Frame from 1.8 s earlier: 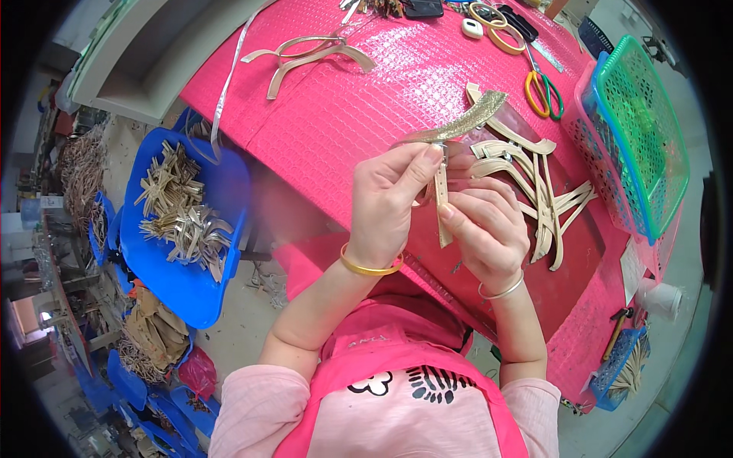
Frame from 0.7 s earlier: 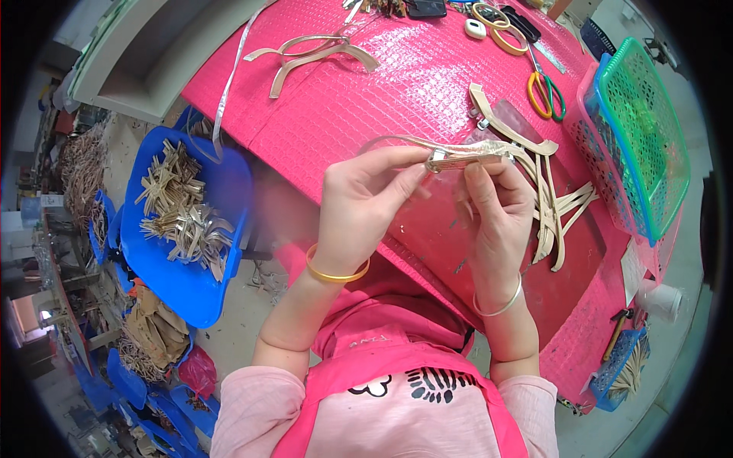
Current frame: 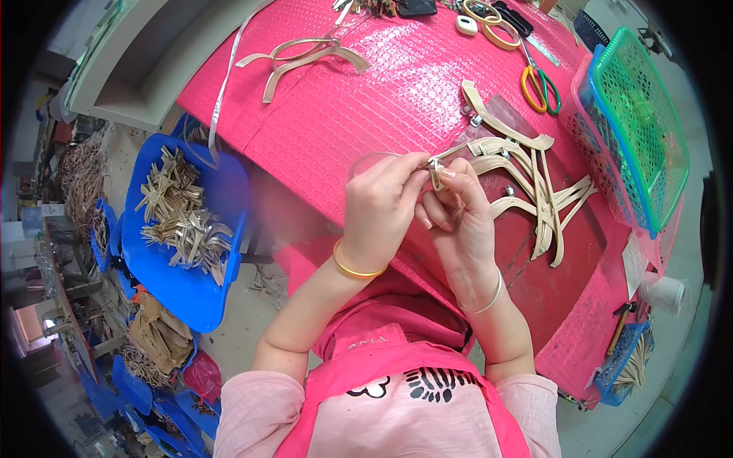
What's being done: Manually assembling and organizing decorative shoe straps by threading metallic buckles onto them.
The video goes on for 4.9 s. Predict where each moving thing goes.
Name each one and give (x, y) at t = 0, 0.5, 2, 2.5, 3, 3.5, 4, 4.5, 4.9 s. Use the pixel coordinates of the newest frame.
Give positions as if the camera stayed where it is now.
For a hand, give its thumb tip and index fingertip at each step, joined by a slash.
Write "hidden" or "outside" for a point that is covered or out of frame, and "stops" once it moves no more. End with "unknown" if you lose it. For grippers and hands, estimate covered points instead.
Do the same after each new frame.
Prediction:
gold shoe strap with buckle: (305, 58) (305, 58) hidden (322, 35) (304, 40) stops
gold shoe strap with buckle: (435, 165) (417, 163) (315, 64) (325, 53) (302, 54) stops
gold shoe strap with buckle: hidden hidden hidden hidden (520, 160) (534, 187) (485, 153) (443, 139) (426, 134)
left hand: (422, 172)/(423, 157) (404, 183)/(407, 160) (293, 51)/(295, 37) (304, 38)/(292, 31) (500, 151)/(485, 160) (522, 133)/(532, 146) (432, 95)/(431, 91) (410, 111)/(417, 96) (398, 123)/(405, 100)
right hand: (445, 170)/(454, 187) (412, 119)/(419, 132) (330, 46)/(329, 37) (419, 52)/(416, 42) (535, 182)/(551, 188) (560, 168)/(566, 170) (521, 269)/(532, 259) (454, 153)/(443, 141) (437, 135)/(439, 138)

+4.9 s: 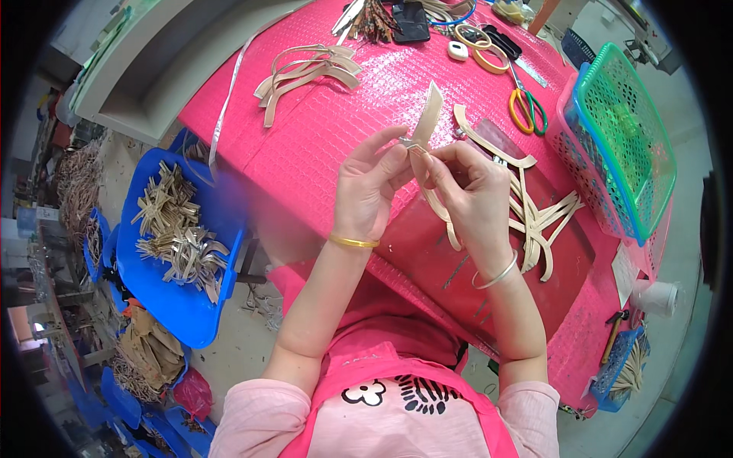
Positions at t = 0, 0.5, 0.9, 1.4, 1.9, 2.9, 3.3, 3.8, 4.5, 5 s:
gold shoe strap with buckle: (419, 158) (406, 158) (407, 163) (425, 162) (416, 158) (419, 175) (402, 165) (412, 176) (339, 83) (306, 93)
gold shoe strap with buckle: (493, 149) (493, 149) (493, 149) (493, 149) (493, 149) (493, 149) (493, 149) (493, 149) (493, 149) (506, 155)
left hand: (394, 148)/(400, 125) (387, 156)/(393, 127) (378, 162)/(384, 155) (411, 164)/(436, 155) (407, 160)/(425, 158) (414, 187)/(423, 196) (399, 190)/(397, 169) (398, 182)/(397, 166) (334, 91)/(336, 82) (500, 164)/(507, 176)
right hand: (429, 158)/(431, 161) (401, 156)/(405, 151) (418, 173)/(415, 159) (442, 212)/(433, 195) (420, 236)/(414, 217) (450, 175)/(446, 169) (440, 171)/(429, 171) (425, 173)/(436, 198) (401, 91)/(401, 93) (536, 192)/(543, 197)

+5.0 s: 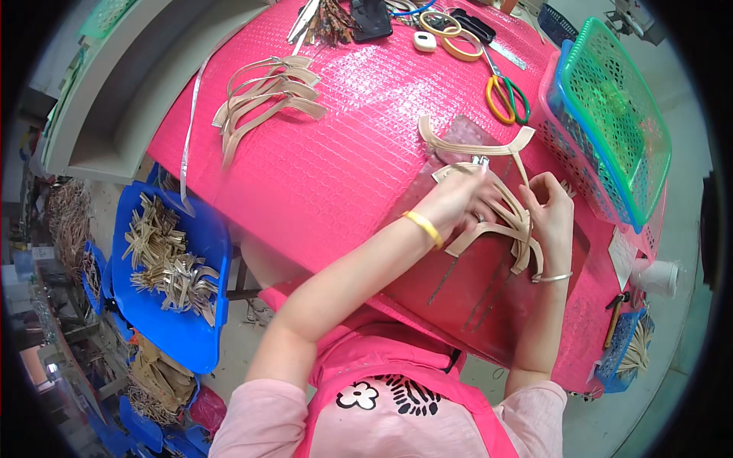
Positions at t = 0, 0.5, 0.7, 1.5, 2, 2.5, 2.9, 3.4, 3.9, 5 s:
gold shoe strap with buckle: (487, 149) (437, 214) (404, 228) (367, 186) (354, 193) (398, 206) (415, 210) (405, 209) (396, 217) (382, 224)
left hand: (479, 167)/(488, 177) (393, 146)/(361, 127) (375, 160)/(360, 138) (363, 183)/(358, 153) (353, 190)/(353, 161) (377, 193)/(410, 202) (425, 216)/(442, 201) (407, 204)/(430, 201) (392, 211)/(417, 208) (378, 217)/(376, 200)
right hand: (521, 190)/(529, 194) (452, 334)/(451, 312) (418, 286)/(417, 276) (396, 191)/(395, 180) (391, 209)/(391, 202) (413, 210)/(412, 194) (457, 213)/(469, 189) (419, 271)/(429, 270) (419, 276)/(426, 278) (406, 211)/(408, 223)

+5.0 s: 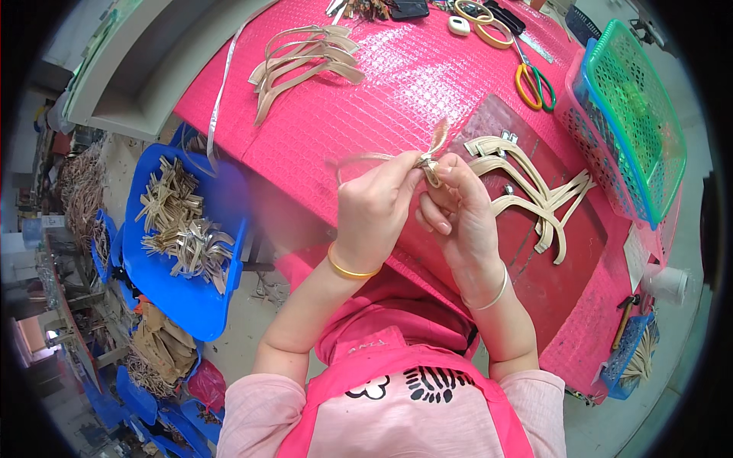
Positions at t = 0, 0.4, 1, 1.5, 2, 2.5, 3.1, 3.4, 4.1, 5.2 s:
gold shoe strap with buckle: (301, 45) (301, 45) (301, 45) (302, 20) hidden hidden hidden hidden hidden hidden
gold shoe strap with buckle: (300, 56) (300, 56) (300, 56) (299, 22) hidden hidden hidden hidden hidden hidden
gold shoe strap with buckle: (301, 74) (301, 74) (301, 74) (296, 27) hidden hidden hidden hidden hidden hidden
gold shoe strap with buckle: (426, 164) (407, 154) (327, 82) (311, 62) (328, 36) (295, 43) stops
gold shoe strap with buckle: (533, 207) (533, 207) (533, 207) (533, 207) (533, 207) (538, 235) (466, 254) (476, 262) (461, 253) (487, 214)
left hand: (415, 169)/(415, 152) (409, 172)/(412, 158) (317, 76)/(307, 48) (298, 36)/(297, 22) (336, 35)/(346, 1) (505, 212)/(508, 200) (430, 181)/(432, 178) (467, 205)/(467, 207) (463, 206)/(468, 195) (485, 219)/(495, 222)
right hand: (445, 163)/(446, 176) (432, 145)/(435, 140) (362, 69)/(365, 67) (317, 56)/(317, 52) (546, 114)/(543, 102) (567, 247)/(569, 238) (556, 310)/(551, 304) (493, 227)/(473, 235) (474, 212)/(454, 215) (501, 227)/(506, 209)

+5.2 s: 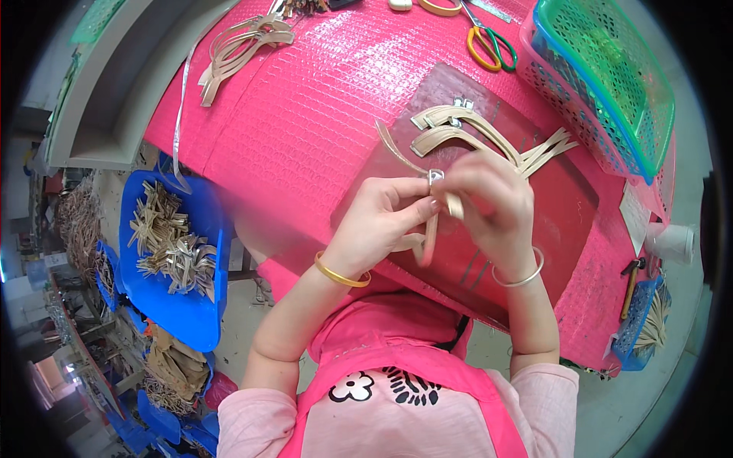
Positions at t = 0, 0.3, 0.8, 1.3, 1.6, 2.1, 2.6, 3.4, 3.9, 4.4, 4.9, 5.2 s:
gold shoe strap with buckle: (433, 189) (430, 182) (426, 181) (426, 178) (412, 177) (420, 179) (412, 176) (404, 143) (409, 176) (359, 123) (252, 49) (243, 59)
gold shoe strap with buckle: (481, 143) (481, 143) (481, 143) (481, 143) (481, 143) (481, 143) (481, 143) (481, 143) (481, 143) (481, 143) (481, 143) (506, 163)
left hand: (434, 194)/(449, 197) (429, 178)/(452, 188) (420, 175)/(443, 179) (424, 176)/(446, 184) (417, 188)/(424, 181) (414, 190)/(405, 155) (401, 184)/(401, 171) (396, 145)/(394, 144) (416, 188)/(412, 173) (350, 146)/(355, 128) (241, 49)/(228, 38) (453, 132)/(456, 119)
right hand: (453, 201)/(453, 179) (439, 233)/(437, 213) (437, 234)/(435, 226) (445, 221)/(448, 211) (446, 167)/(444, 160) (445, 175)/(437, 163) (447, 166)/(435, 159) (415, 144)/(434, 156) (419, 152)/(427, 159) (351, 74)/(348, 81) (513, 127)/(507, 124) (566, 158)/(561, 146)

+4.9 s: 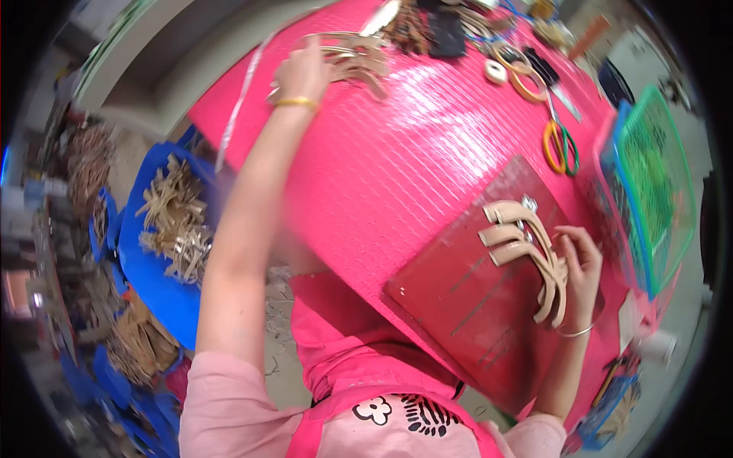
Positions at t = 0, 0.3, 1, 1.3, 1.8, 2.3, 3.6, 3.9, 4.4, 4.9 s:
gold shoe strap with buckle: (541, 261) (553, 269) (527, 314) (460, 297) (464, 323) (466, 304) (520, 272) (532, 282) (525, 273) (514, 273)
left hand: (328, 64)/(319, 46) (516, 230)/(522, 219) (503, 259)/(513, 235) (427, 222)/(433, 202) (455, 226)/(454, 220) (461, 229)/(464, 231) (500, 253)/(502, 258) (525, 257)/(534, 260) (518, 237)/(528, 242) (502, 250)/(505, 255)
right hand: (563, 237)/(558, 231) (591, 266)/(591, 255) (540, 310)/(541, 302) (517, 324)/(509, 310) (520, 300)/(507, 296) (475, 254)/(461, 256) (516, 267)/(523, 242) (527, 283)/(527, 272) (512, 300)/(513, 291) (532, 243)/(521, 242)

